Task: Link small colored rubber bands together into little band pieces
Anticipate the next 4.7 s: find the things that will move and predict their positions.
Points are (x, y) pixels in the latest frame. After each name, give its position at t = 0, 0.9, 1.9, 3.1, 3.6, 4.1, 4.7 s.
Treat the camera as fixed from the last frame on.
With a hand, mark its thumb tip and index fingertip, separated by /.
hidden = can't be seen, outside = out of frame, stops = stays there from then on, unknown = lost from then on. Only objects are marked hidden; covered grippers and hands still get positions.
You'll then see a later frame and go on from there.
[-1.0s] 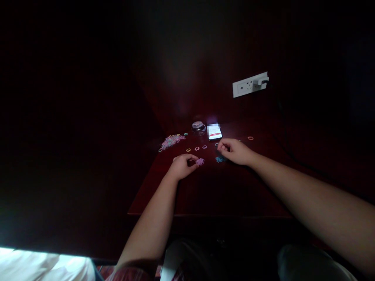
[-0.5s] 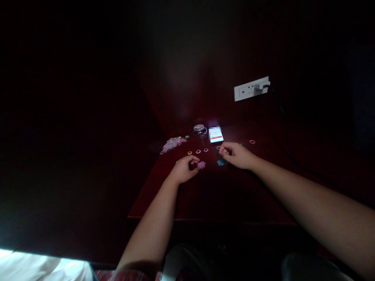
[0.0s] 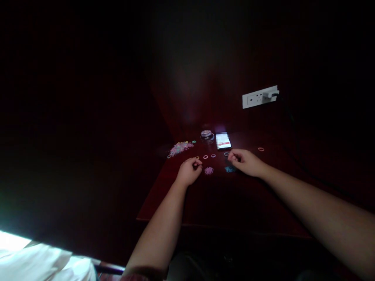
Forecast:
small blue rubber band piece: hidden hidden (226, 148) (228, 155) stops
left hand: (201, 166)/(201, 165) (179, 158)/(178, 155) (223, 150)/(223, 149) (225, 157)/(225, 152) (226, 158)/(227, 157) stops
right hand: (231, 162)/(230, 162) (231, 161)/(231, 162) (228, 160)/(226, 153) (231, 155)/(231, 156) stops

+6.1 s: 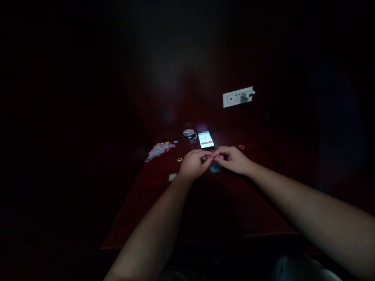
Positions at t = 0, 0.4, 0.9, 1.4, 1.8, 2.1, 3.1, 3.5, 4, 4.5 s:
right hand: (215, 160)/(211, 160) (214, 162)/(209, 159) (215, 158)/(210, 158) (214, 158)/(212, 155) (215, 156)/(214, 156) (217, 154)/(215, 155) (217, 153)/(217, 155) (216, 156)/(215, 157) stops

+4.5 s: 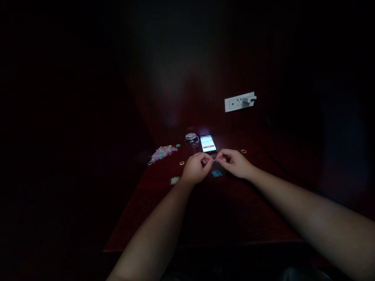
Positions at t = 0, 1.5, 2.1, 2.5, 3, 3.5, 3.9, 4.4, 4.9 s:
right hand: (216, 160)/(217, 162) (217, 160)/(218, 162) (217, 161)/(219, 162) (216, 163)/(217, 163) (217, 162)/(220, 162) (218, 163)/(220, 159) (220, 165)/(221, 161) (221, 165)/(224, 164) (217, 164)/(219, 164)

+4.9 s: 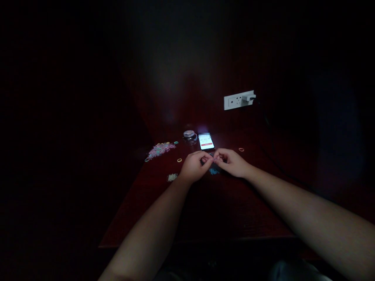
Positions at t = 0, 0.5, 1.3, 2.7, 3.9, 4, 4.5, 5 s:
small blue rubber band piece: (213, 159) (214, 158) (213, 158) (213, 158) (209, 159) (209, 159) (212, 168) (213, 168)
left hand: (212, 160)/(213, 161) (210, 159)/(211, 160) (209, 158)/(209, 159) (209, 159)/(210, 159) (208, 157)/(207, 160) (208, 158)/(208, 161) (209, 168)/(212, 168) (209, 168)/(214, 166)

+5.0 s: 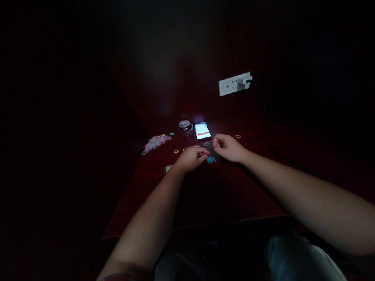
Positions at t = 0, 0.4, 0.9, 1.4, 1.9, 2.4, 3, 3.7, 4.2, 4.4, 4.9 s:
left hand: (206, 157)/(210, 155) (205, 160)/(209, 156) (208, 160)/(211, 158) (207, 160)/(211, 157) (211, 166)/(210, 158) (210, 163)/(210, 158) (210, 164)/(208, 162) (207, 162)/(207, 160) stops
right hand: (214, 150)/(215, 149) (215, 154)/(213, 154) (211, 159)/(211, 156) (216, 150)/(211, 151) (214, 162)/(212, 159) (214, 162)/(212, 159) (213, 161)/(212, 160) (212, 163)/(209, 160) (212, 162)/(210, 160) (212, 164)/(210, 159) (218, 159)/(212, 158)

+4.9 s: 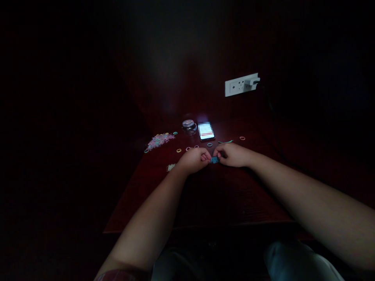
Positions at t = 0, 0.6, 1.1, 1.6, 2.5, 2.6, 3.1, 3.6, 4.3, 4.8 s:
small pink rubber band piece: hidden hidden hidden hidden hidden hidden hidden hidden (212, 135) (212, 144)
left hand: (208, 162)/(210, 161) (209, 163)/(211, 158) (204, 152)/(207, 152) (158, 154)/(158, 152) (161, 149)/(159, 147) stops
right hand: (221, 159)/(215, 158) (221, 159)/(215, 159) (219, 151)/(214, 152) (218, 150)/(214, 152) (217, 149)/(213, 151) (217, 150)/(213, 151) (215, 152)/(213, 152) (215, 152)/(213, 153) (214, 147)/(209, 138) (215, 144)/(213, 145)

